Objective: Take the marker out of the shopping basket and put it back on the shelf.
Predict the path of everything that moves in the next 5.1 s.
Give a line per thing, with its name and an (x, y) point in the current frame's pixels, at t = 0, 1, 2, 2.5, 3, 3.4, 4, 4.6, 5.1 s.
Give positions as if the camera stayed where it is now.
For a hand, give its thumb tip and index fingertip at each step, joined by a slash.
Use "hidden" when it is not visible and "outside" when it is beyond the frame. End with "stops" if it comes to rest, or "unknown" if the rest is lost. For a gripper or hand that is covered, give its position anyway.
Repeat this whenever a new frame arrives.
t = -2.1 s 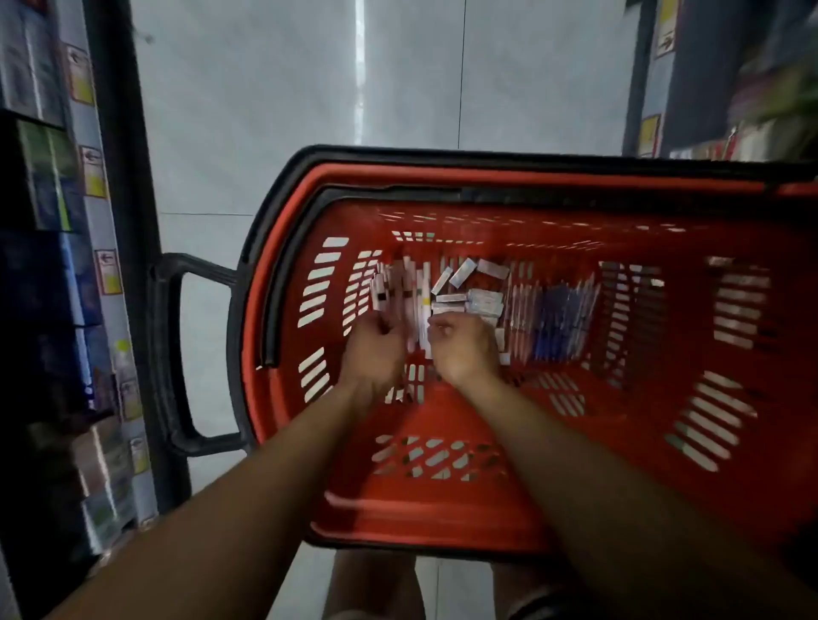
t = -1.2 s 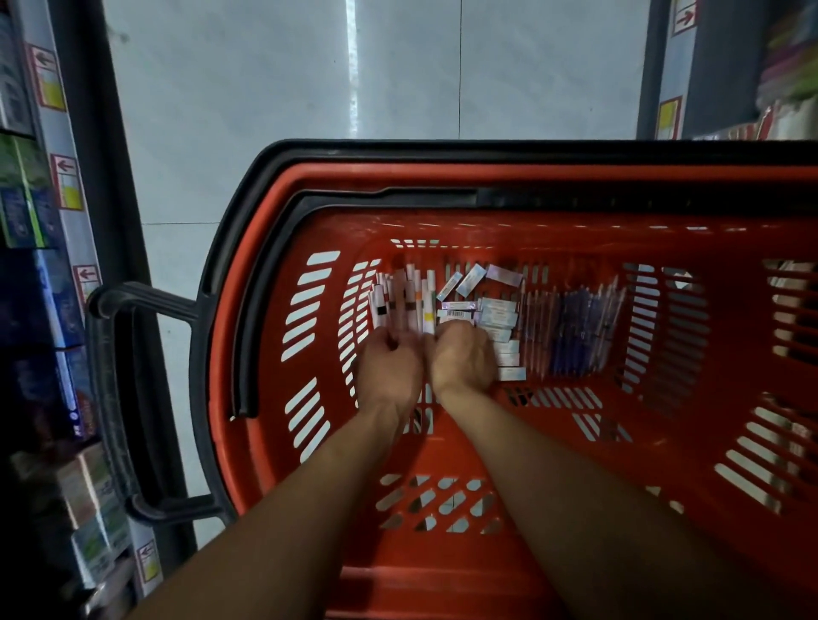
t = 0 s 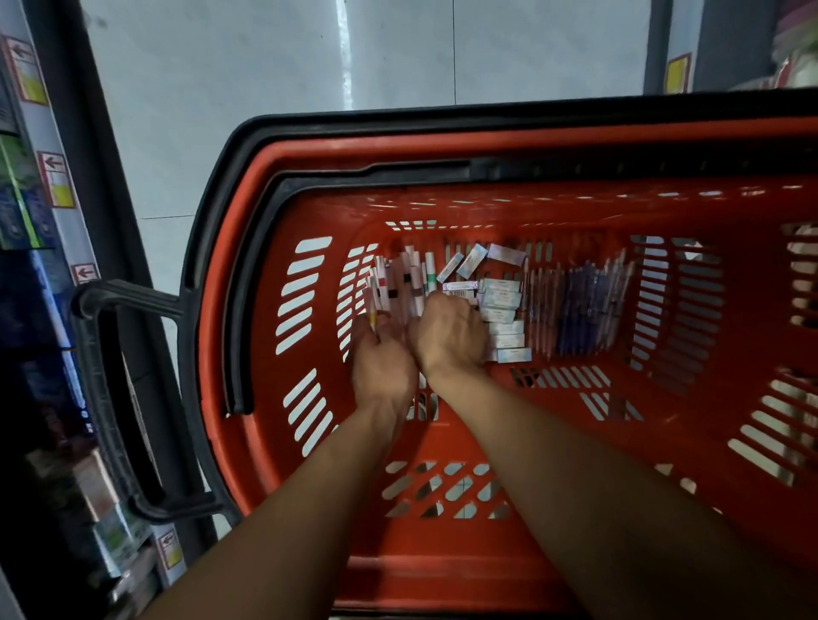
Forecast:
white marker with orange band: hidden hidden (379, 317) (375, 316) (396, 326) (385, 324) (403, 320) (388, 321) (383, 320)
left hand: (376, 311)/(385, 303) (393, 296)/(415, 314) (387, 308)/(404, 314) (415, 298)/(412, 318) (406, 311)/(410, 315) (405, 300)/(402, 308) (432, 303)/(418, 316) (402, 313)/(401, 307) (400, 301)/(399, 304)
right hand: (428, 311)/(429, 311) (429, 299)/(431, 311) (420, 311)/(415, 314) (410, 346)/(406, 342) (423, 313)/(418, 314) (431, 309)/(425, 313) (416, 350)/(408, 329) (431, 310)/(424, 314) (437, 304)/(437, 316)

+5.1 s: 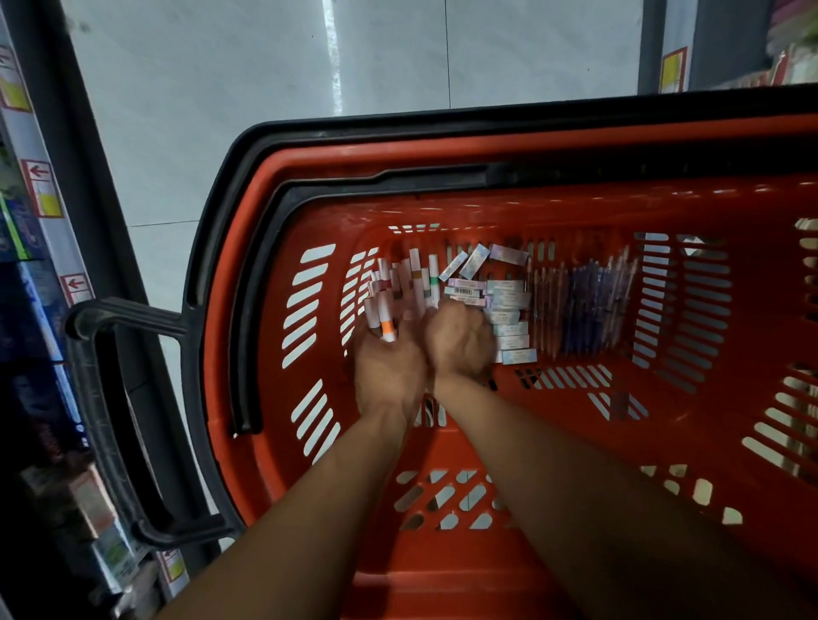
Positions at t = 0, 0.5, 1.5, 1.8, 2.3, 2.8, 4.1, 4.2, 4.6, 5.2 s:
white marker with light green band: (435, 283) (466, 302) outside hidden hidden hidden hidden hidden hidden hidden
right hand: (441, 307)/(440, 319) (433, 304)/(433, 315) outside unknown

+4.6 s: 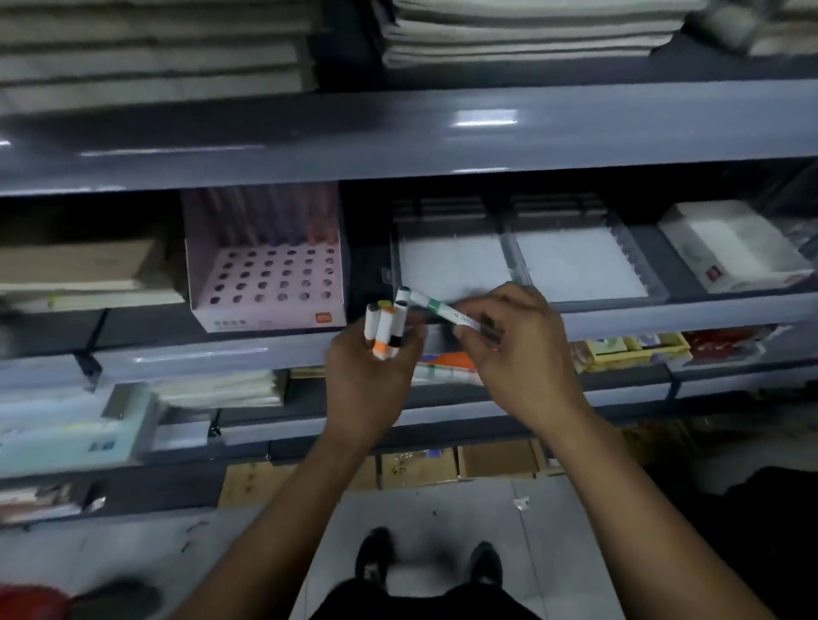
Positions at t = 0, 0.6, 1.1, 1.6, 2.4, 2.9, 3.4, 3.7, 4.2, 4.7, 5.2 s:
white marker with light green band: (446, 312) (489, 268) hidden hidden (436, 230) (456, 231) hidden hidden hidden hidden hidden
white marker with dark green band: hidden hidden hidden hidden hidden (429, 319) (446, 303) (439, 292) (460, 254) (438, 228) (426, 234)
white marker with black band: (396, 335) (450, 321) hidden hidden hidden (417, 322) (429, 350) (416, 324) (409, 319) hidden hidden
white marker with brown band: (372, 330) (430, 319) (428, 318) (428, 317) (422, 317) hidden hidden hidden hidden hidden hidden
white marker with orange band: (382, 343) (438, 332) (437, 332) (436, 332) (431, 329) (417, 351) (414, 359) (410, 349) (401, 336) (407, 330) (408, 333)
left hand: (416, 325)/(416, 326) (459, 315)/(454, 338) (461, 312)/(455, 337) (460, 311)/(455, 336) (457, 313)/(452, 335) (446, 313)/(457, 319) (443, 313)/(461, 317) (440, 305)/(450, 311) (433, 302)/(438, 308) (432, 310)/(428, 327) (432, 313)/(429, 343)
right hand: (464, 326)/(456, 306) (502, 278)/(496, 263) (458, 220)/(442, 220) (458, 232)/(446, 225) (466, 248)/(462, 255) (425, 276)/(428, 301) (445, 254)/(436, 276) (440, 252)/(425, 263) (455, 238)/(442, 241) (450, 229)/(443, 209) (439, 236)/(428, 226)

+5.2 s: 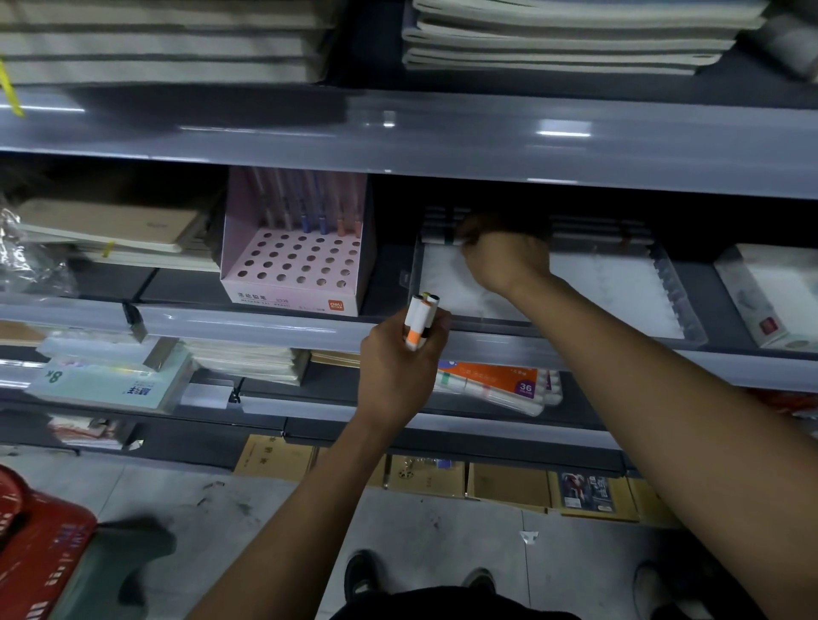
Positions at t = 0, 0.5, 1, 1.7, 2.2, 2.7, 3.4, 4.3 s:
white marker with yellow band: hidden hidden hidden hidden (437, 335) (445, 329) (466, 288) (457, 248)
white marker with black band: hidden hidden hidden hidden (417, 325) (415, 309) hidden hidden
white marker with orange band: (414, 334) (414, 335) (415, 335) (414, 339) (406, 351) (400, 343) (404, 338) (401, 330)
left hand: (442, 318)/(432, 347) (442, 318)/(431, 346) (444, 320)/(432, 346) (442, 323)/(428, 352) (421, 297)/(443, 313) (419, 295)/(441, 293) (420, 292)/(446, 299) (425, 313)/(429, 335)
right hand: (466, 244)/(457, 232) (488, 242)/(478, 243) (491, 252)/(481, 264) (484, 259)/(450, 240) (463, 269)/(447, 266) (424, 297)/(432, 287) (453, 270)/(440, 267) (461, 248)/(462, 237)

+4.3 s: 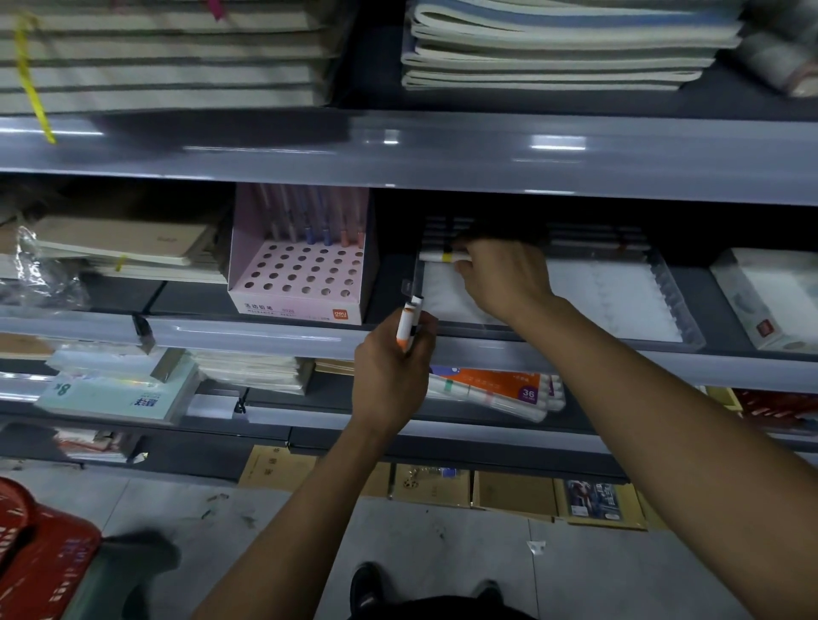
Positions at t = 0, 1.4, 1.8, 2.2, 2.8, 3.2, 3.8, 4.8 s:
white marker with black band: hidden (431, 342) (462, 301) (475, 282) (457, 269) (456, 267) (452, 270) (462, 275)
white marker with brown band: hidden (420, 353) (419, 356) hidden hidden hidden hidden (438, 327)
white marker with orange band: (404, 337) (409, 362) (406, 361) (407, 342) (407, 344) (409, 344) (408, 344) (410, 357)
left hand: (426, 321)/(431, 342) (422, 307)/(442, 282) (425, 307)/(447, 287) (427, 327)/(440, 329) (424, 329)/(431, 343) (423, 329)/(431, 341) (426, 328)/(435, 334) (418, 309)/(447, 308)
right hand: (461, 257)/(462, 246) (421, 345)/(436, 329) (466, 293)/(453, 306) (479, 285)/(476, 279) (464, 264)/(458, 249) (479, 275)/(459, 255) (482, 280)/(459, 259) (468, 317)/(457, 319)

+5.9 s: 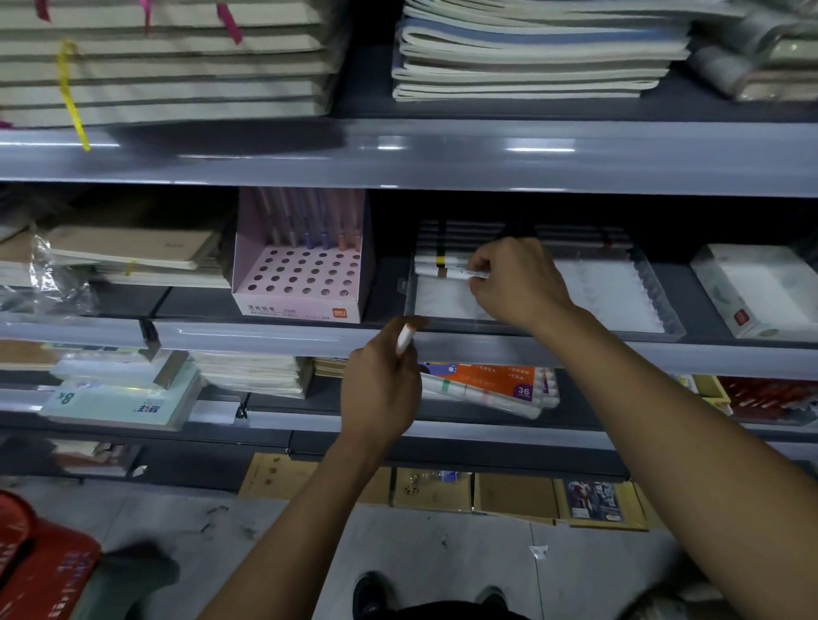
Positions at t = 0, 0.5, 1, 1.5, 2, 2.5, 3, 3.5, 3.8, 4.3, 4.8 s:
white marker with orange band: (403, 343) (402, 341) (402, 338) (403, 336) (393, 361) (423, 347) (430, 326) (458, 281) (452, 279) (452, 282) (446, 281)
left hand: (405, 335)/(418, 333) (403, 336)/(417, 340) (401, 333)/(414, 326) (403, 329)/(416, 317) (400, 324)/(392, 331) (415, 299)/(417, 329) (407, 289)/(421, 335) (412, 330)/(422, 313) stops
right hand: (475, 276)/(468, 267) (467, 271)/(459, 271) (466, 270)/(459, 272) (471, 274)/(463, 277) (490, 302)/(481, 298) (477, 320)/(469, 319) (448, 331)/(438, 317) (476, 282)/(472, 270) (465, 276)/(462, 263) (458, 285)/(452, 271) (463, 288)/(461, 291)

